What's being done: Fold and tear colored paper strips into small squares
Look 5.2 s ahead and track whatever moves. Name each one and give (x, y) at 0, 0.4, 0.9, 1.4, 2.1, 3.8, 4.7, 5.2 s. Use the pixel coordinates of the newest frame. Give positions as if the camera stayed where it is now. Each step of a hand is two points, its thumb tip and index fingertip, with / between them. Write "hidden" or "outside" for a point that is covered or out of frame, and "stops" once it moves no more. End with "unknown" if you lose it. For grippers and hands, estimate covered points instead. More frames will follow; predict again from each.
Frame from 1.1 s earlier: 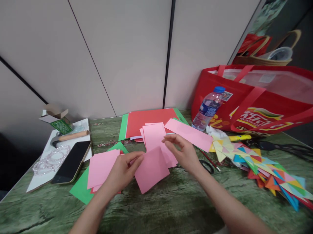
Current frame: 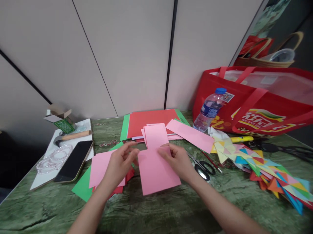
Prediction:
pink folded paper square: (157, 172) (113, 164) (104, 167) stops
pink paper strip: (156, 137) (156, 137) (156, 137) (156, 137) (158, 146) (150, 156) (156, 158) (150, 159)
left hand: (138, 150)/(139, 146) (103, 148)/(106, 151) (126, 147)/(128, 149) (149, 159)/(149, 154) (143, 154)/(144, 151) (144, 155)/(143, 147) (149, 157)/(146, 144) (145, 159)/(146, 143)
right hand: (160, 150)/(160, 154) (161, 166)/(156, 148) (166, 175)/(157, 157) (167, 180)/(157, 158) (163, 168)/(159, 165) (179, 151)/(175, 145) unknown

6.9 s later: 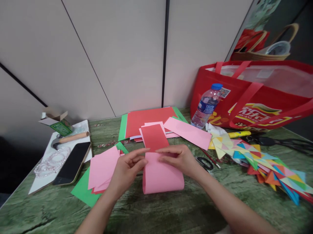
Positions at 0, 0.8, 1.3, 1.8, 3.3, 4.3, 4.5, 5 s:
pink paper strip: (163, 174) (163, 181) (162, 173) (159, 171) (159, 171) (152, 154) (152, 154) (153, 152)
left hand: (149, 161)/(150, 152) (148, 167)/(147, 162) (150, 160)/(152, 158) (148, 158)/(149, 159) (147, 158)/(149, 158) (150, 157)/(149, 150) (149, 156)/(148, 152) (144, 153)/(142, 158)
right hand: (159, 159)/(155, 153) (157, 169)/(154, 160) (157, 162)/(155, 157) (159, 160)/(157, 155) (159, 158)/(157, 156) (162, 146)/(162, 148) (162, 147)/(162, 148) (165, 144)/(164, 145)

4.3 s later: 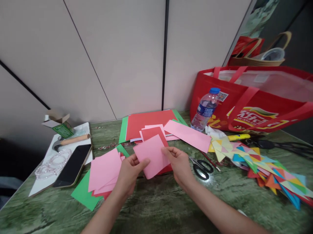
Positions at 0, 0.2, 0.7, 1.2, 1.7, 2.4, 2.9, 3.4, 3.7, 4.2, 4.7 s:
pink paper strip: (152, 156) (152, 156) (154, 154) (152, 158) (153, 158) (153, 155) (155, 154) (155, 154) (153, 150) (156, 182) (151, 172)
left hand: (151, 159)/(150, 152) (149, 158)/(148, 154) (145, 155)/(143, 160) (145, 156)/(145, 151) (142, 153)/(145, 155) (154, 159)/(153, 166) (154, 160)/(156, 166) (156, 163)/(157, 168) (146, 155)/(145, 165) (152, 169)/(143, 180) (146, 162)/(147, 169)
right hand: (163, 149)/(162, 150) (163, 149)/(162, 150) (165, 146)/(164, 147) (162, 149)/(162, 150) (162, 148)/(162, 150) (164, 147)/(164, 148) (165, 146)/(166, 148) (166, 146)/(166, 148) (164, 146)/(164, 149) (154, 165)/(149, 165) (165, 151)/(162, 152)

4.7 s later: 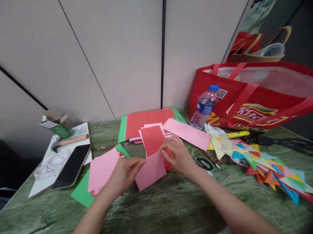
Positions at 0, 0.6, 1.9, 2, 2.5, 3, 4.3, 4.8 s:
pink paper strip: (151, 171) (154, 169) (103, 169) stops
red paper strip: (153, 140) (153, 140) (153, 140) (155, 146) (148, 149) (153, 173) (155, 178) (157, 177)
left hand: (145, 161)/(146, 169) (139, 160)/(142, 163) (87, 158)/(88, 163) (95, 151)/(98, 154) (138, 148)/(148, 151) (148, 160)/(152, 154) (148, 159)/(152, 159) (151, 161)/(153, 160)
right hand: (164, 150)/(162, 151) (157, 156)/(157, 159) (157, 169)/(153, 166) (157, 164)/(155, 168) (155, 160)/(153, 162) (156, 156)/(156, 157) (154, 161)/(151, 157) (156, 159)/(154, 160)

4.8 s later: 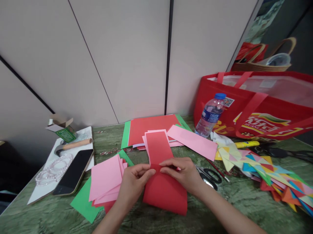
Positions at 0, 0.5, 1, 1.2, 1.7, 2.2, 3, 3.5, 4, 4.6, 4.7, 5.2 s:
red paper strip: (165, 190) (166, 191) (164, 189) (159, 182) (161, 181) (159, 189) (159, 166) (158, 167) (158, 168) (158, 170) (158, 167) (161, 163)
left hand: (156, 170)/(158, 169) (157, 171)/(157, 173) (155, 169)/(155, 173) (150, 165)/(150, 168) (149, 164)/(149, 168) (152, 168)/(152, 172) (155, 167)/(154, 161) (152, 164)/(155, 166) (147, 162)/(150, 168) (140, 158)/(144, 168) unknown
right hand: (161, 169)/(159, 169) (161, 170)/(160, 170) (161, 170)/(159, 169) (162, 168)/(159, 163) (163, 167)/(161, 164) (160, 169)/(159, 176) (169, 154)/(166, 154) (169, 154)/(166, 155) (169, 155)/(165, 156) (168, 155)/(165, 157) (169, 154)/(166, 155) (172, 151)/(170, 152)

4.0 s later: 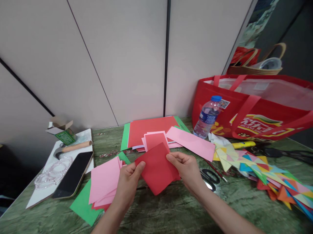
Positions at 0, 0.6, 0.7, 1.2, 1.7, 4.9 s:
red paper strip: (157, 169) (157, 171) (158, 168) (160, 164) (162, 160) (163, 193)
left hand: (147, 163)/(150, 170) (140, 159)/(144, 170) unknown
right hand: (168, 156)/(165, 157) (167, 157)/(164, 158) (168, 155)/(165, 156) (171, 152)/(169, 153) (172, 152)/(170, 152) unknown

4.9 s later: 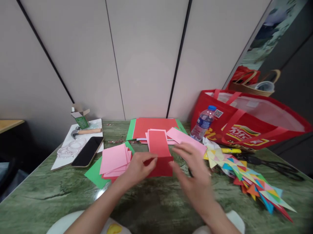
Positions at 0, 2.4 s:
red paper strip: (160, 166) (130, 150)
left hand: (156, 160)/(160, 163) (131, 159)/(135, 154)

